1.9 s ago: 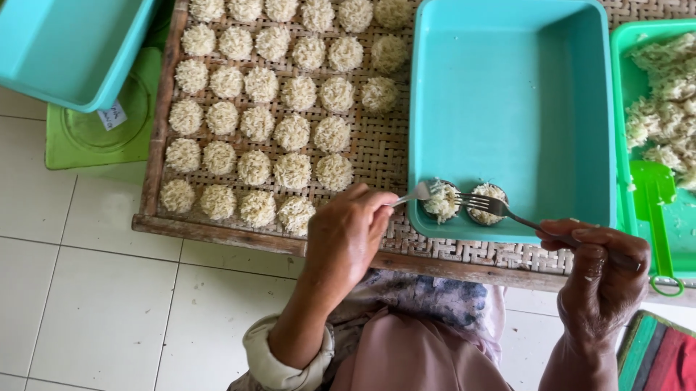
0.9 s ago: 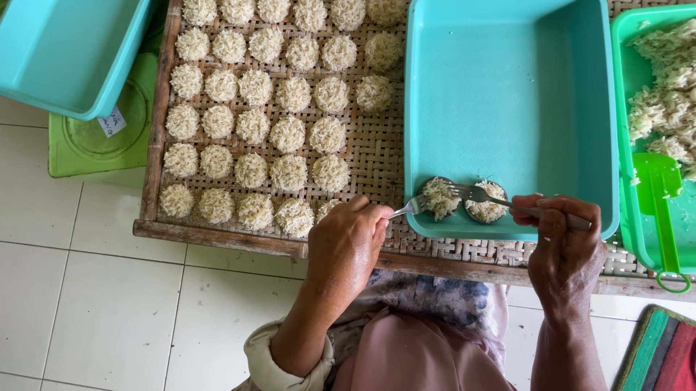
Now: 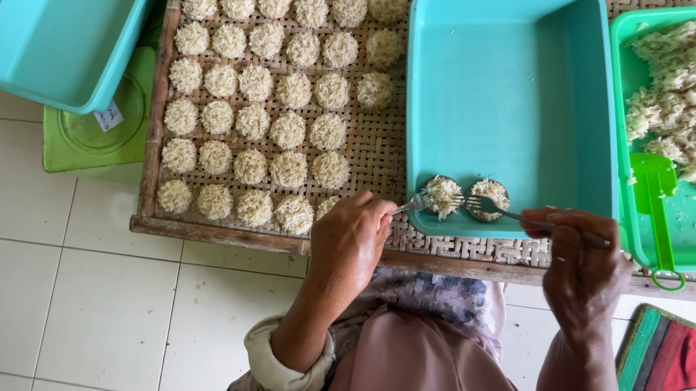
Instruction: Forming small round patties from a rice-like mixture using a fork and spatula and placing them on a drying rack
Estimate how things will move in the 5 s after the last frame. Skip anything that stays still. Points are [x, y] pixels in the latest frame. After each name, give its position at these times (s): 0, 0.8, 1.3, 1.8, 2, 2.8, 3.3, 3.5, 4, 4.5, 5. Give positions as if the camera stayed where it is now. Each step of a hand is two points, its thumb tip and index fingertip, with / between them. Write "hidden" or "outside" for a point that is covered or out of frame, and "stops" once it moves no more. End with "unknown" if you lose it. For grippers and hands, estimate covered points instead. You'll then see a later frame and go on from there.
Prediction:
shiny metal fork: [402, 207] [406, 210] [410, 214] [407, 210] [406, 203] [397, 204] [392, 202] [390, 202] [400, 207] [413, 211] [526, 183]
darker metal fork: [527, 220] [511, 218] [522, 222] [506, 208] [516, 211] [490, 224] [487, 205] [491, 211] [520, 224] [527, 212] [490, 197]
left hand: [382, 217]/[384, 215] [381, 222]/[384, 217] [391, 221]/[395, 217] [389, 219]/[391, 214] [385, 212]/[387, 208] [376, 214]/[379, 210] [370, 214]/[373, 207] [370, 215]/[373, 205] [382, 215]/[382, 215] [395, 217]/[397, 215] [480, 197]/[488, 217]
right hand: [555, 217]/[558, 213] [543, 227]/[546, 220] [551, 225]/[552, 220] [536, 213]/[540, 209] [545, 225]/[545, 213] [519, 236]/[518, 229] [505, 204]/[509, 198] [517, 206]/[521, 202] [553, 223]/[556, 216] [558, 213]/[558, 208] [525, 272]/[490, 245]

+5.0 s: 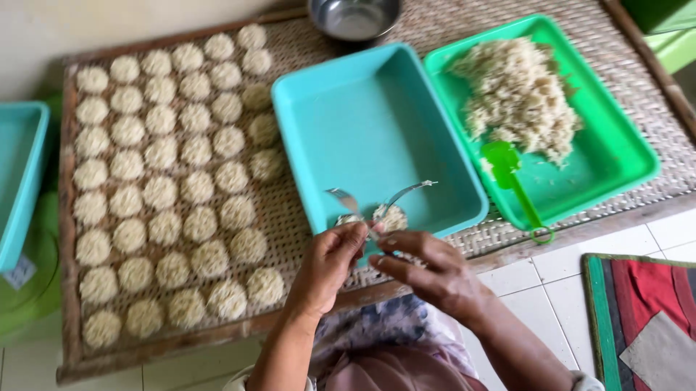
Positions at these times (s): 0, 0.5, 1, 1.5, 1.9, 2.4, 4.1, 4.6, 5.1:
shiny metal fork: [391, 202] [510, 189] [572, 214] [565, 215] [553, 218] [398, 198] [307, 202] [294, 204] [296, 204]
darker metal fork: [364, 223] [475, 203] [541, 216] [538, 219] [527, 225] [379, 220] [293, 226] [282, 229] [283, 229]
green plastic spatula: [515, 187] [521, 170] [578, 166] [568, 103] [587, 85] [550, 139] stops
small clump of sticky rice: hidden hidden hidden hidden hidden hidden [610, 97] [599, 107] [589, 115]
left hand: [362, 225]/[376, 238] [500, 209]/[495, 212] [548, 229]/[536, 230] [545, 230]/[536, 229] [536, 233]/[535, 227] [392, 225]/[401, 237] [305, 228]/[320, 230] [289, 225]/[306, 239] [292, 232]/[310, 234]
right hand: [401, 275]/[376, 262] [531, 201]/[533, 176] [595, 179]/[588, 168] [562, 115]/[568, 106] [604, 105]/[602, 101] [541, 105]/[525, 85] [611, 110]/[617, 82] unknown

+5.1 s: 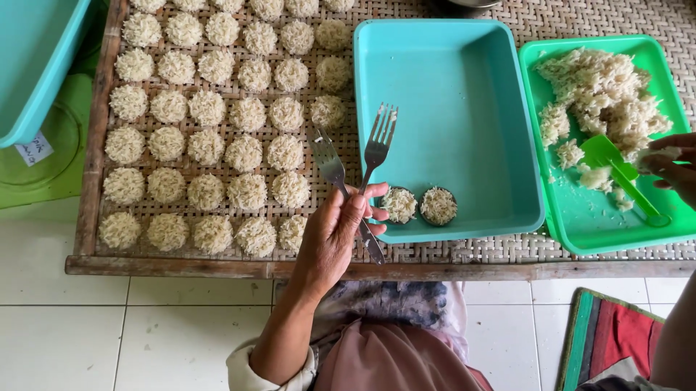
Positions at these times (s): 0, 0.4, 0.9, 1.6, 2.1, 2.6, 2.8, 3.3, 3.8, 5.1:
shiny metal fork: [369, 173] [372, 175] [376, 177] [386, 170] [385, 167] [370, 166] [357, 170] [345, 173] [352, 174] [408, 167]
darker metal fork: [348, 195] [351, 197] [354, 198] [364, 193] [365, 187] [349, 190] [336, 193] [324, 197] [331, 198] [376, 185]
small clump of sticky rice: [656, 160] [511, 183] [438, 203] stops
small clump of sticky rice: hidden hidden hidden [653, 154] [681, 160] [556, 171] [494, 177] [399, 198] stops
left hand: [360, 202]/[372, 208] [365, 203]/[380, 201] [369, 203]/[383, 200] [379, 197]/[389, 200] [380, 193]/[390, 193] [363, 189]/[371, 208] [350, 191]/[359, 211] [335, 194]/[345, 213] [342, 195]/[352, 213] [400, 196]/[400, 198]
right hand: [656, 164]/[658, 147] [539, 193]/[510, 175] [448, 204]/[450, 197] [663, 172]/[655, 137] [673, 163]/[679, 146] unknown

